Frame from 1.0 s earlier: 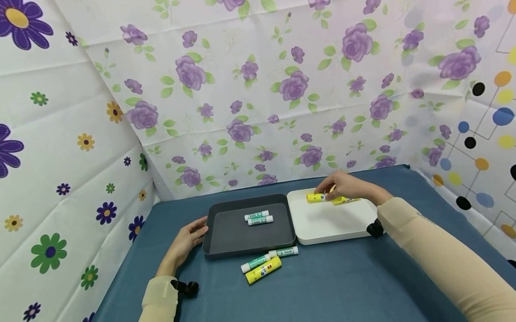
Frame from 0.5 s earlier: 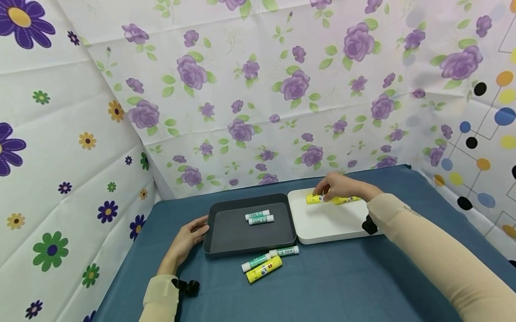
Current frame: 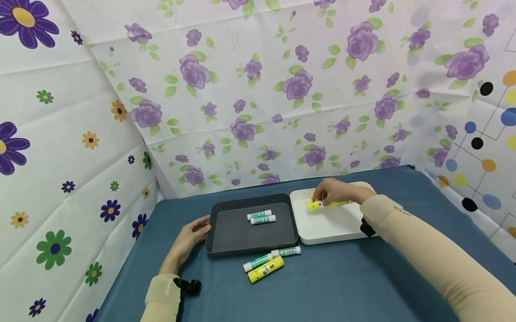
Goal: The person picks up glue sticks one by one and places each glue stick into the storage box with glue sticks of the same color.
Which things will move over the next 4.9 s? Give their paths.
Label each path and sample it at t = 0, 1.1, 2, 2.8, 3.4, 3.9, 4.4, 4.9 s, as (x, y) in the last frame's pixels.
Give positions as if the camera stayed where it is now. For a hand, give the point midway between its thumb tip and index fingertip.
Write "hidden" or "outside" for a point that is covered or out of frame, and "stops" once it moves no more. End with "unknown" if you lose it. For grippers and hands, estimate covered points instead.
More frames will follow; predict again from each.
right hand: (313, 202) (312, 205) (314, 199) (305, 200) (296, 217) (289, 230) (284, 238) (279, 249)

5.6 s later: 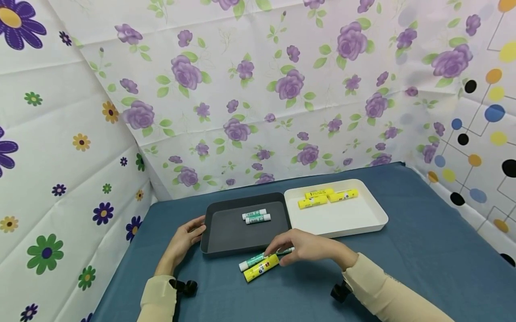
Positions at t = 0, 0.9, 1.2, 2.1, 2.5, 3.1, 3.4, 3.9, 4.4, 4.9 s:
right hand: (268, 256) (261, 265) (261, 264) (261, 265) (260, 268) (259, 270) (260, 272) (260, 274) (260, 274) (260, 268)

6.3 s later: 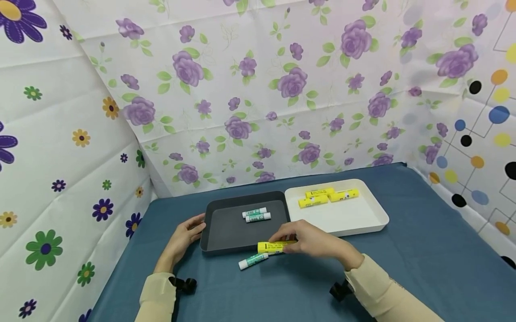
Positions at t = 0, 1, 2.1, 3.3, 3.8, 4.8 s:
yellow glue stick: (277, 247) (299, 216) (321, 192) (323, 200) (322, 205) (322, 204)
right hand: (271, 245) (297, 213) (318, 189) (318, 198) (318, 202) (318, 203)

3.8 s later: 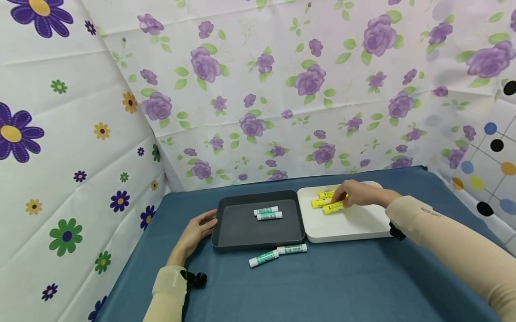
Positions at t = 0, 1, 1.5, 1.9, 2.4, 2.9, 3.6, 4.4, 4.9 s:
right hand: (332, 203) (332, 204) (334, 202) (333, 198) (331, 199) (327, 202) (320, 207) (303, 224) (291, 235)

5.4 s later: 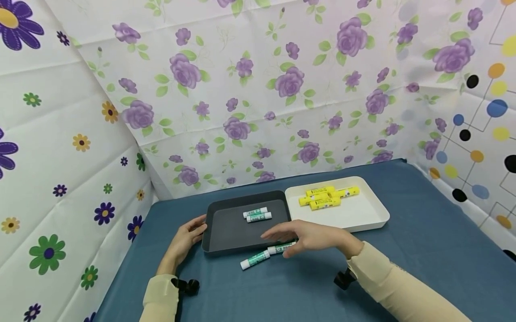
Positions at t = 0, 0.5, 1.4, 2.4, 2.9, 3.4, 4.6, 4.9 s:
green and white glue stick: (255, 259) (255, 259) (255, 259) (259, 269) (260, 270) (260, 265) (272, 226) (271, 221)
right hand: (268, 243) (258, 249) (248, 261) (249, 266) (251, 269) (251, 262) (265, 221) (265, 216)

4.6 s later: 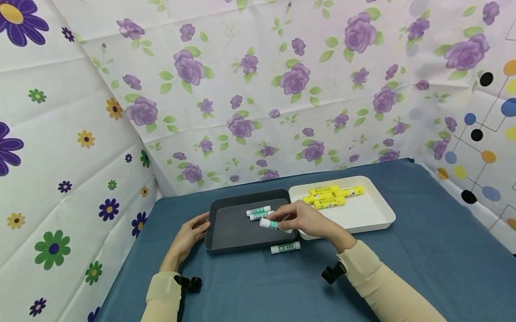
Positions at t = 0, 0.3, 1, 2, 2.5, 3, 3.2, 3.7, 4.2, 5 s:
green and white glue stick: (275, 225) (275, 220) (273, 202) (263, 194) (263, 196) (266, 198) (267, 198) (267, 201) stops
right hand: (269, 220) (269, 215) (267, 198) (257, 190) (257, 193) (260, 196) (261, 196) (261, 198) (262, 200) (263, 194)

